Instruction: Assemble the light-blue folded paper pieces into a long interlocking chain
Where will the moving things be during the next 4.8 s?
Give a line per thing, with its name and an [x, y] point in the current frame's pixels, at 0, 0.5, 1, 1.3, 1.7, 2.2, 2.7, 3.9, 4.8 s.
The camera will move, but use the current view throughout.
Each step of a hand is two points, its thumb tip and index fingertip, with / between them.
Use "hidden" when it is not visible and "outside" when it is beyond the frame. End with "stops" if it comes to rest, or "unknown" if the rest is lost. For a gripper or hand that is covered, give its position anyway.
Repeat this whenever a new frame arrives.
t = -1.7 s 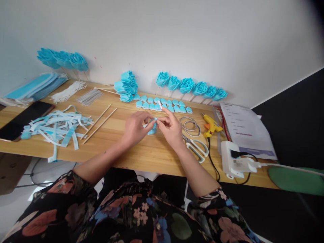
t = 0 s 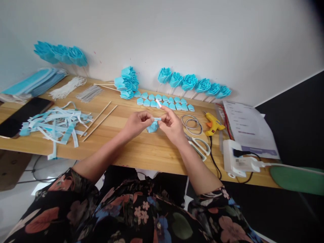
light-blue folded paper piece: [155, 124] [155, 121] [156, 123] [156, 123] [155, 123] [157, 119] [154, 124] [155, 107] [159, 111]
small white tape strip: [158, 103] [161, 102] [160, 102] [159, 103] [160, 102] [166, 100] [158, 102] hidden hidden
left hand: [155, 120]/[151, 123] [152, 114]/[150, 117] [154, 120]/[154, 120] [154, 121]/[155, 121] [152, 119]/[152, 122] [78, 106]/[76, 109] [153, 121]/[153, 124] [151, 110]/[151, 117] [155, 114]/[155, 120]
right hand: [157, 121]/[158, 106] [159, 119]/[160, 105] [158, 121]/[159, 105] [158, 122]/[158, 105] [158, 121]/[158, 105] [162, 116]/[164, 102] [157, 123]/[157, 106] [166, 114]/[166, 115] [161, 116]/[161, 119]

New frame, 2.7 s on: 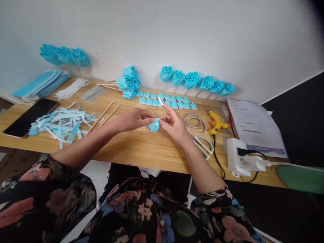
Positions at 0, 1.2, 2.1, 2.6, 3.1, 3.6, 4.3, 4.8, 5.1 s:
light-blue folded paper piece: [156, 124] [158, 106] [161, 111] [161, 111] [159, 112] [160, 111] [162, 114] [162, 114] [164, 116]
left hand: [155, 120]/[156, 123] [153, 109]/[153, 116] [157, 113]/[157, 119] [160, 113]/[160, 118] [159, 114]/[155, 119] [159, 113]/[155, 119] [161, 115]/[156, 120] [160, 116]/[155, 118] [161, 120]/[156, 121]
right hand: [159, 122]/[159, 105] [168, 112]/[168, 114] [163, 115]/[163, 118] [164, 115]/[163, 118] [166, 112]/[162, 117] [161, 115]/[164, 101] [163, 116]/[162, 105] [164, 116]/[163, 105] [160, 120]/[159, 108]

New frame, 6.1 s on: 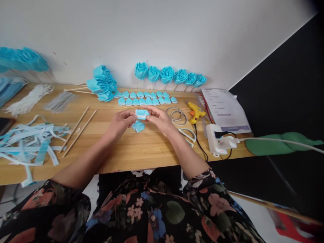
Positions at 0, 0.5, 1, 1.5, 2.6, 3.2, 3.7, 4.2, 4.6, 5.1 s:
light-blue folded paper piece: [142, 114] [141, 112] [148, 107] [176, 117] stops
light-blue folded paper piece with white edge: [138, 126] [138, 126] [138, 126] [138, 126] [136, 122] [135, 114] [134, 110] [135, 109] [127, 103] [125, 103]
small light-blue folded paper piece: [174, 101] [174, 101] [174, 101] [174, 101] [174, 101] [174, 101] [174, 101] [174, 101] [169, 101] [148, 125]
left hand: [137, 117]/[135, 121] [137, 116]/[133, 120] [135, 114]/[134, 117] [132, 113]/[133, 115] [126, 106]/[130, 106] [132, 113]/[131, 115] [132, 110]/[130, 113] [133, 110]/[132, 114] [125, 105]/[126, 108] [122, 103]/[123, 107]
right hand: [145, 117]/[140, 108] [147, 111]/[144, 105] [154, 107]/[152, 101] [187, 115]/[183, 110] [142, 118]/[141, 118] [148, 106]/[147, 104] [182, 95]/[179, 93] unknown

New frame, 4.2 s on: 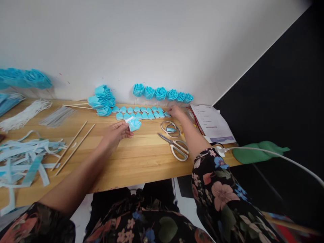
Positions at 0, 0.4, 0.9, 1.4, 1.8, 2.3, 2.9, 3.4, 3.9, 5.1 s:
light-blue folded paper piece with white edge: [134, 124] [126, 118] [124, 118] [125, 118] [125, 117] [130, 119] [131, 119] [131, 120] [131, 120] [129, 118]
small light-blue folded paper piece: [168, 114] [163, 115] [145, 138] [146, 140] [138, 132] [135, 127] [137, 125] stops
left hand: [132, 124]/[130, 127] [124, 119]/[125, 123] [122, 118]/[123, 121] [123, 119]/[123, 123] [125, 118]/[125, 122] [129, 120]/[130, 123] [130, 121]/[132, 124] [131, 124]/[133, 125] [131, 122]/[133, 125] [132, 125]/[132, 124]

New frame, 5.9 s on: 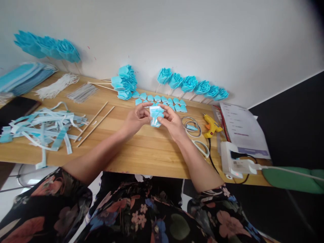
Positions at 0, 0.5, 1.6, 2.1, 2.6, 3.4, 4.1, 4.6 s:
light-blue folded paper piece with white edge: [156, 112] [158, 116] [157, 122] [156, 123] [154, 115] [156, 112] [153, 110] [155, 106]
small light-blue folded paper piece: [156, 122] [158, 125] [156, 131] [155, 131] [154, 124] [156, 121] [153, 119] [154, 115]
left hand: [154, 119]/[154, 105] [155, 120]/[156, 108] [155, 122]/[157, 111] [154, 123]/[156, 110] [151, 115]/[151, 104] [153, 119]/[152, 106] [151, 116]/[150, 103] [149, 110]/[149, 100]

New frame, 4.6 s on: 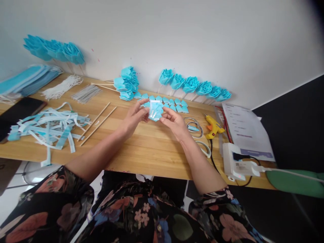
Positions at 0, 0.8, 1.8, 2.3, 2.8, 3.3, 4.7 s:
light-blue folded paper piece with white edge: [156, 107] [162, 103] [157, 106] [157, 104] [160, 106] [165, 105] [166, 104]
small light-blue folded paper piece: [155, 115] [157, 110] [157, 114] [155, 113] [156, 115] [158, 110] [159, 109]
left hand: [150, 110]/[150, 101] [152, 114]/[152, 113] [153, 117]/[154, 119] [156, 118]/[152, 120] [155, 119]/[151, 122] [152, 112]/[148, 115] [95, 94]/[95, 96]
right hand: [159, 118]/[159, 108] [160, 116]/[161, 109] [159, 118]/[158, 107] [159, 117]/[159, 108] [157, 119]/[160, 119] [159, 116]/[161, 114] [161, 114]/[164, 115]

